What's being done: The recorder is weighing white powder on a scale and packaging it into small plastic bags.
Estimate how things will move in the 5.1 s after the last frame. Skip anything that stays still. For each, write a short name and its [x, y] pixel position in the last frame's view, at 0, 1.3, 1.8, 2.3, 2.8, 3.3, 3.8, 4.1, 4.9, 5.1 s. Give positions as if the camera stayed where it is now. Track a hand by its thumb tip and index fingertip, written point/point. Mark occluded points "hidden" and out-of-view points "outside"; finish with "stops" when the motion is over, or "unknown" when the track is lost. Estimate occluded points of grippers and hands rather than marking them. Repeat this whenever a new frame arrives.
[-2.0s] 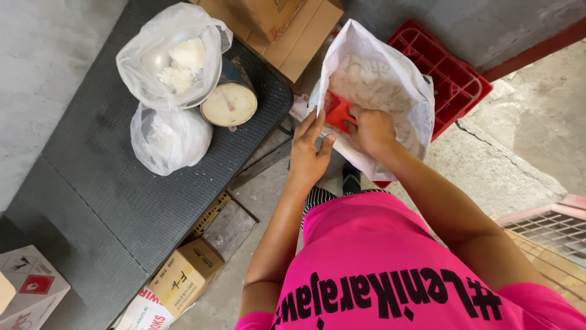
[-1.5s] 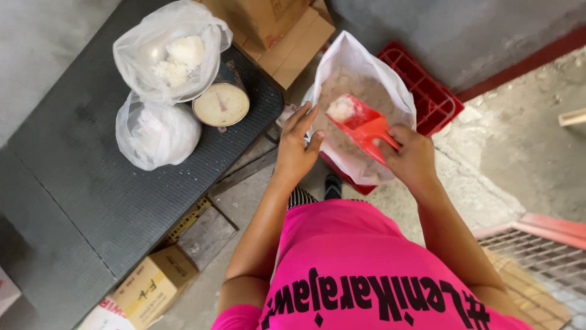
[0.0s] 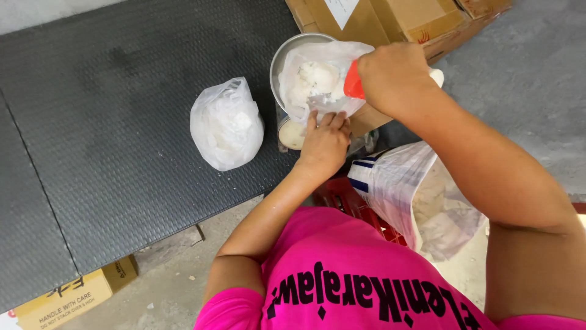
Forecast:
red plastic scoop: [355, 81] [486, 153] [485, 195] [441, 182] [425, 186] [429, 191] [471, 195] [484, 177] [361, 45] [346, 39]
left hand: [346, 140]/[346, 121] [417, 177]/[428, 150] [425, 196]/[441, 172] [421, 203]/[428, 175] [423, 203]/[431, 176] [428, 206]/[437, 178] [438, 197]/[449, 168] [423, 175]/[429, 144] [312, 116]/[294, 83] [311, 112]/[291, 81]
right hand: [374, 79]/[375, 73] [496, 171]/[498, 176] [494, 212]/[500, 218] [442, 196]/[443, 191] [429, 200]/[429, 194] [431, 202]/[437, 199] [482, 214]/[491, 212] [500, 195]/[506, 201] [373, 57]/[375, 53] [359, 64]/[362, 61]

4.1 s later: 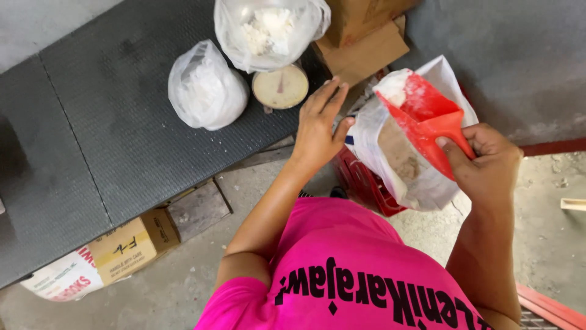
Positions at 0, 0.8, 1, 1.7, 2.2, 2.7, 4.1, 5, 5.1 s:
red plastic scoop: [428, 119] outside outside [308, 26] [406, 97] [422, 147] [382, 157] [404, 140] [411, 146]
left hand: [351, 121]/[344, 86] [249, 78]/[230, 50] [250, 75]/[231, 49] [234, 65]/[208, 33] [333, 110]/[330, 75] [363, 159]/[379, 134] [357, 157]/[360, 156] stops
right hand: [446, 138]/[455, 144] [285, 8]/[287, 4] [277, 19]/[279, 15] [329, 46]/[341, 43] [422, 119]/[427, 121] [427, 163]/[436, 160] [387, 171]/[393, 164] [406, 153]/[414, 142] [418, 159]/[424, 154]

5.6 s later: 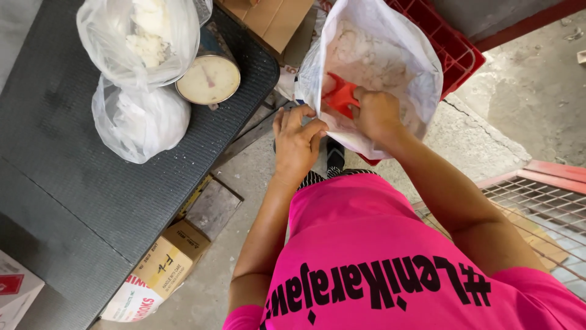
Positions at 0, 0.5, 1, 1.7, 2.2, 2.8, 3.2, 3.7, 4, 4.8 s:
red plastic scoop: [342, 95] [361, 94] [384, 66] [180, 33] [151, 53] [144, 23] [256, 23] [394, 51] [371, 72] [343, 59]
left hand: [321, 132]/[322, 130] [326, 126]/[328, 117] [282, 107]/[272, 92] [173, 81]/[141, 59] [169, 94]/[137, 74] [150, 94]/[104, 75] [167, 80]/[122, 57] [310, 94]/[307, 69] [326, 103]/[321, 73] [322, 99]/[319, 73]
right hand: [352, 108]/[360, 99] [380, 107]/[390, 101] [416, 78]/[429, 79] [210, 34]/[215, 14] [171, 51]/[160, 40] [179, 29]/[179, 15] [282, 29]/[290, 30] [419, 75]/[428, 81] [387, 92]/[399, 88] [354, 80]/[361, 72]

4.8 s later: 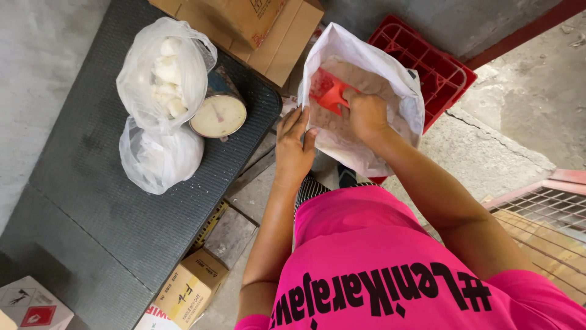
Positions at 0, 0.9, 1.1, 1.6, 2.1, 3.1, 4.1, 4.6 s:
red plastic scoop: [330, 92] [329, 109] [332, 108] [367, 101] [305, 79] [129, 108] [187, 70] [327, 67]
left hand: [313, 131]/[307, 108] [315, 131]/[308, 109] [316, 130]/[309, 109] [311, 124]/[296, 99] [237, 135]/[210, 115] [134, 119]/[116, 96] [124, 128]/[84, 117] [261, 129]/[252, 109]
right hand: [342, 108]/[348, 101] [339, 121]/[346, 113] [341, 121]/[348, 113] [390, 118]/[398, 111] [338, 89]/[348, 89] [142, 108]/[138, 97] [217, 78]/[230, 76] [355, 81]/[363, 86]

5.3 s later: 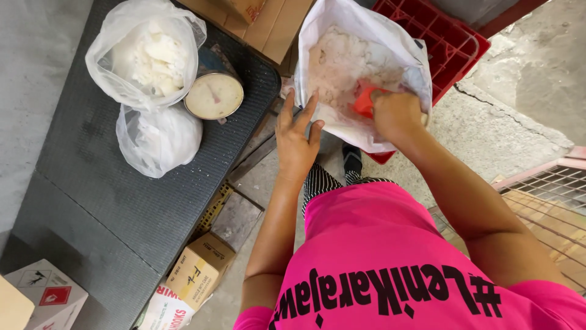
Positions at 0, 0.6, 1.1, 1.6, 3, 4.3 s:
red plastic scoop: [365, 99] [352, 101] [344, 97] [376, 91] [119, 77] [369, 74]
left hand: [322, 122]/[315, 95] [325, 125]/[308, 94] [329, 128]/[314, 96] [331, 114]/[311, 79] [173, 124]/[146, 110] [292, 100]/[273, 82]
right hand: [382, 113]/[381, 108] [361, 118]/[367, 105] [355, 110]/[363, 102] [399, 107]/[410, 102] [141, 97]/[141, 90] [399, 93]/[405, 95]

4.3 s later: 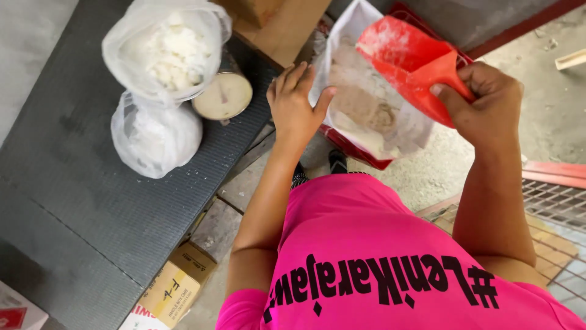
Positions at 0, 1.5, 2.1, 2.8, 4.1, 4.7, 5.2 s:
red plastic scoop: [414, 68] [399, 118] [370, 103] [364, 114] [362, 88] [401, 95] [330, 63]
left hand: [331, 89]/[313, 69] [347, 102]/[329, 88] [338, 105]/[326, 111] [364, 91]/[356, 98] [340, 107]/[331, 113] [336, 93]/[323, 97] [244, 104]/[228, 97]
right hand: [442, 88]/[449, 90] [414, 125]/[411, 117] [382, 112]/[382, 108] [362, 124]/[366, 121] [372, 102]/[377, 91] [424, 110]/[432, 105] [365, 67]/[379, 62]

